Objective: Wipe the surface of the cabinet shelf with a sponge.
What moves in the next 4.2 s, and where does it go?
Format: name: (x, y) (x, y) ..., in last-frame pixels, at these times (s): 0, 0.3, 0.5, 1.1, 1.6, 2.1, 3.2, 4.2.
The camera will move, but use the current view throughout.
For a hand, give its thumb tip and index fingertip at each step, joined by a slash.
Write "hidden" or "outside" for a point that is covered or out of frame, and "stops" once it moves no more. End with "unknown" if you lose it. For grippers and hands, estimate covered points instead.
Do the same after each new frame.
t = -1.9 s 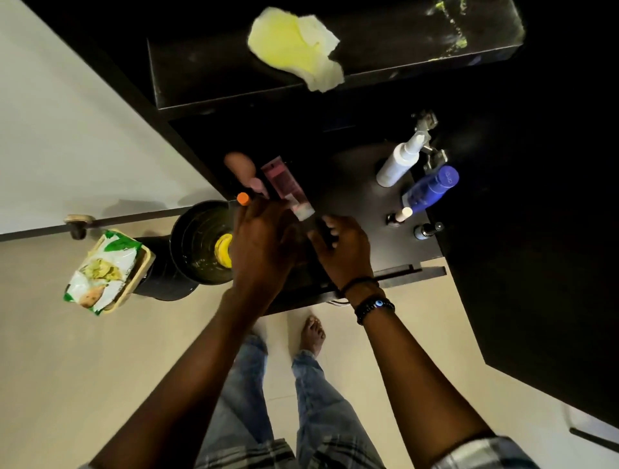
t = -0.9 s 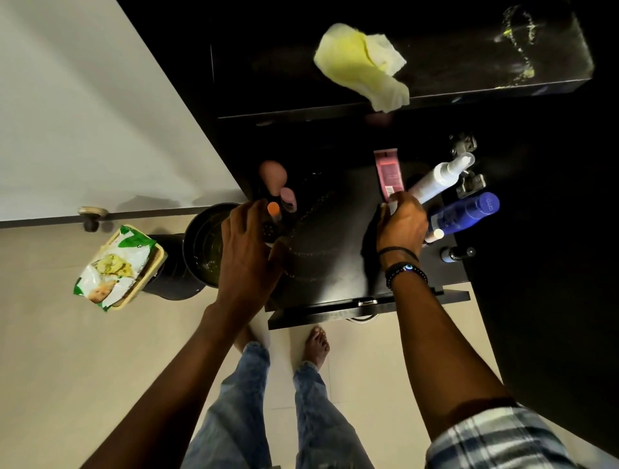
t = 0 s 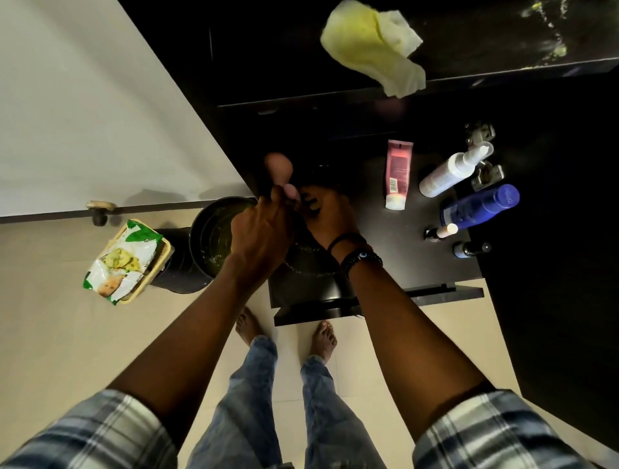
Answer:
small pink-capped bottle: (292, 194) (293, 189) (311, 191) (448, 260) (454, 256) stops
small black bottle with label: hidden (296, 242) (309, 241) (408, 261) (423, 241) hidden hidden (421, 234)
rounded peach-pink bottle: (279, 168) (279, 168) (279, 168) (279, 168) (279, 168) (279, 168) (279, 168) (318, 172)
left hand: (288, 211)/(279, 192) (291, 212)/(288, 194) (313, 204)/(308, 193) (426, 239)/(426, 224) (449, 205)/(443, 194) (443, 203)/(433, 193) (458, 204)/(431, 194) (311, 180)/(320, 158)
right hand: (294, 203)/(294, 191) (295, 204)/(293, 187) (307, 208)/(308, 187) (439, 269)/(444, 257) (448, 265)/(463, 256) (401, 252)/(423, 233) (411, 243)/(417, 240) (335, 226)/(356, 195)

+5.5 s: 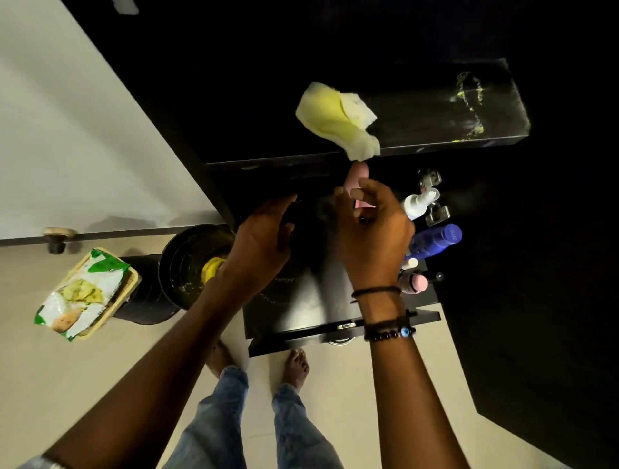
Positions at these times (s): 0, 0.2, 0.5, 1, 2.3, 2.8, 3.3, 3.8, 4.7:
yellow and white wipe: (338, 119) (338, 119) (318, 157) (305, 226) (278, 222) (301, 193) (292, 293) (303, 313) (305, 187)
left hand: (290, 224)/(295, 190) (287, 230)/(290, 196) (268, 254)/(264, 222) (261, 300)/(238, 260) (266, 309)/(231, 264) (266, 310)/(231, 264) (234, 327)/(219, 290) (249, 275)/(247, 266) (244, 261)/(239, 266)
right hand: (343, 187)/(359, 178) (340, 152)/(374, 134) (348, 197)/(337, 152) (281, 262)/(292, 231) (259, 255)/(263, 224) (287, 210)/(288, 197) (282, 328)/(277, 299) (288, 353)/(291, 317) (288, 203)/(297, 205)

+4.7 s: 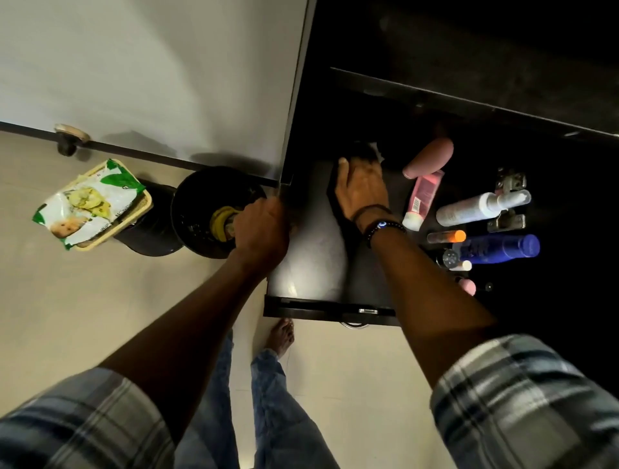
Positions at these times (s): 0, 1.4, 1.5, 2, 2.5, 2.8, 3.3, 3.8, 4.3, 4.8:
yellow and white wipe: (368, 153) (323, 293) (344, 285) outside (583, 43) outside outside outside (592, 27) outside
left hand: (285, 214)/(278, 218) (277, 286)/(283, 257) (287, 277)/(288, 235) (478, 115)/outside (376, 138)/(432, 17) (379, 132)/(429, 18) (437, 97)/(436, 65) (439, 110)/(439, 72) (433, 67)/outside (406, 36)/outside
right hand: (347, 165)/(351, 170) (335, 307)/(314, 292) (346, 312)/(339, 283) outside (536, 105)/(560, 38) outside outside (592, 134)/(573, 154) (543, 72)/(528, 58) (502, 44)/(503, 8)

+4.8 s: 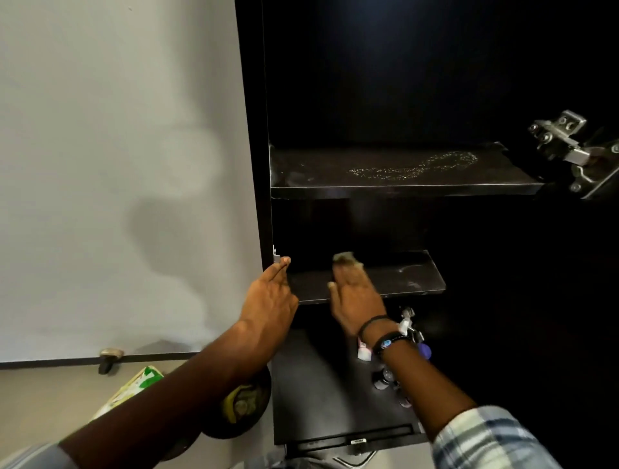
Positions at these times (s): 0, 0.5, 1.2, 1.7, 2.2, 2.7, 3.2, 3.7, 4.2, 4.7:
yellow and white wipe: (345, 260) (363, 273) (486, 162) (351, 149) (505, 140) (348, 140) (424, 160) (370, 185) hidden outside
left hand: (290, 302)/(298, 271) (290, 305)/(299, 279) (338, 201)/(359, 174) (311, 185)/(329, 137) (290, 190)/(302, 140) (299, 191)/(313, 136) (318, 175)/(344, 117) (308, 201)/(347, 137) unknown
right hand: (330, 283)/(336, 262) (362, 299)/(357, 270) (505, 183)/(503, 132) (319, 193)/(312, 159) (469, 157)/(478, 160) (327, 173)/(325, 148) (386, 211)/(401, 155) (389, 216)/(351, 172) unknown

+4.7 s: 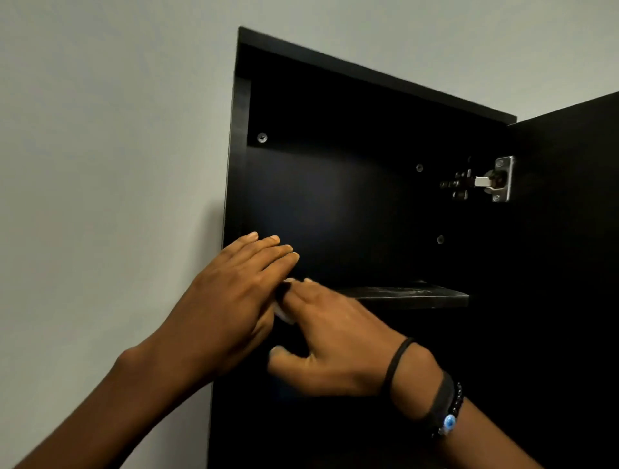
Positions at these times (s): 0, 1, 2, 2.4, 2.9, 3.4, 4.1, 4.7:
yellow and white wipe: (284, 305) (367, 279) (315, 289) (373, 279) (325, 286) (384, 282) (317, 352) outside
left hand: (270, 295)/(292, 261) (327, 271)/(346, 248) (305, 239)/(318, 217) (311, 231)/(309, 248) (323, 226)/(315, 260) (337, 256)/(321, 275) (316, 361)/(327, 320) outside
right hand: (268, 346)/(275, 310) (350, 276)/(353, 287) (310, 299)/(301, 297) (361, 276)/(356, 281) (321, 290)/(313, 297) (379, 290)/(377, 300) (357, 389)/(324, 355) outside

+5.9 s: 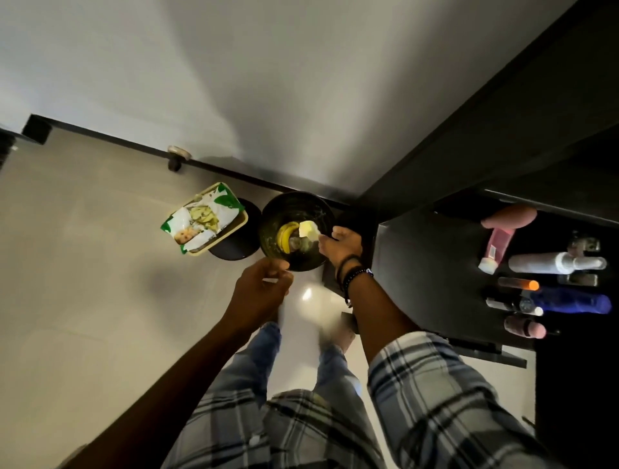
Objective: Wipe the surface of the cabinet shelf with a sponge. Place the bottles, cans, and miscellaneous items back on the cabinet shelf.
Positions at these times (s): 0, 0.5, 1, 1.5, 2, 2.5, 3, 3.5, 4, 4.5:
yellow and white wipe: (309, 230) (308, 247) (308, 247) (308, 247) (308, 247) (308, 247) hidden hidden hidden hidden
small pink-capped bottle: (525, 328) (525, 328) (525, 328) (522, 326) (512, 324) (543, 327) outside hidden hidden hidden
small black bottle with label: (510, 304) (510, 304) (510, 304) (509, 306) (522, 306) (538, 306) outside hidden hidden hidden
left hand: (290, 273)/(287, 268) (347, 283)/(345, 271) (466, 313)/(465, 292) (529, 328)/(535, 301) (538, 314)/(534, 301) (579, 327)/(578, 305) outside unknown
right hand: (317, 240)/(329, 231) (376, 274)/(386, 259) (528, 325)/(540, 317) (551, 350)/(561, 334) (545, 334)/(544, 333) (585, 344)/(586, 344) outside unknown

